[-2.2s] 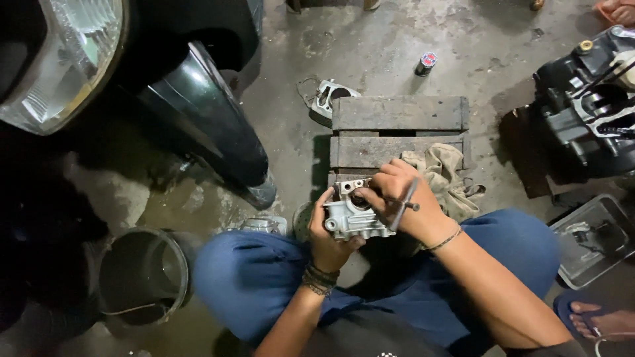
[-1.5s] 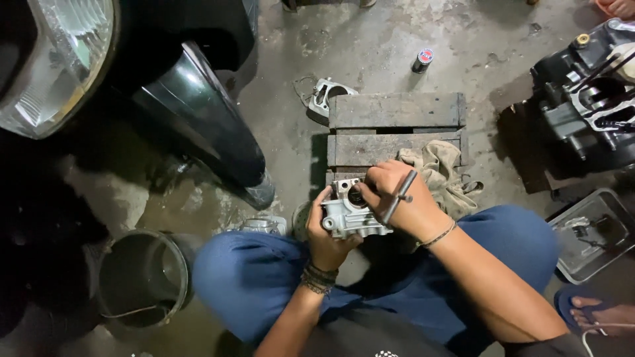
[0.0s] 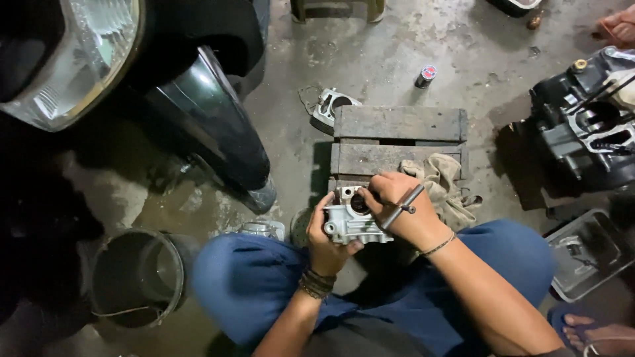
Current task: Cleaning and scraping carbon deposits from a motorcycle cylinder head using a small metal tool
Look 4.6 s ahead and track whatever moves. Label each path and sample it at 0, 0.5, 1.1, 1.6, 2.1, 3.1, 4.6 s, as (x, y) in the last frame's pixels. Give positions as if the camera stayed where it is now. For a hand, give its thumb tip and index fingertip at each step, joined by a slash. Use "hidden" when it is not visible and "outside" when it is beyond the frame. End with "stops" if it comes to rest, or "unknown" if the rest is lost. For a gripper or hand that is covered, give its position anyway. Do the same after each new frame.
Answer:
left hand: (369, 249)/(335, 195) (368, 250)/(335, 195) (370, 251)/(336, 195) (370, 248)/(337, 196) (377, 253)/(338, 208) (376, 257)/(338, 207) (381, 250)/(340, 216)

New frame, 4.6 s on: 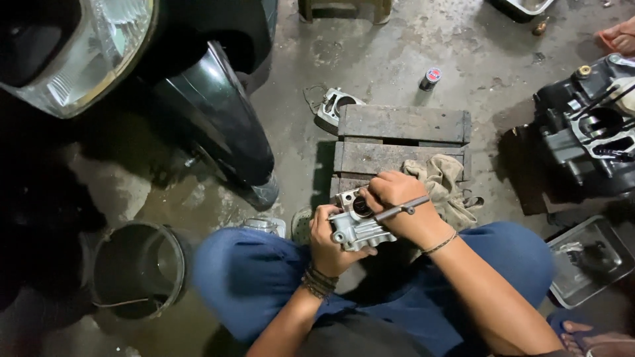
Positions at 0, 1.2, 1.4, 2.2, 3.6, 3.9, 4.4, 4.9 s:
dark metal T-handle tool: (402, 207) (401, 198) (400, 197) (414, 201) (404, 209) (402, 205) (402, 200) (398, 200)
left hand: (381, 250)/(341, 215) (382, 249)/(338, 210) (385, 245)/(340, 205) (358, 249)/(354, 180) (357, 248)/(357, 183) stops

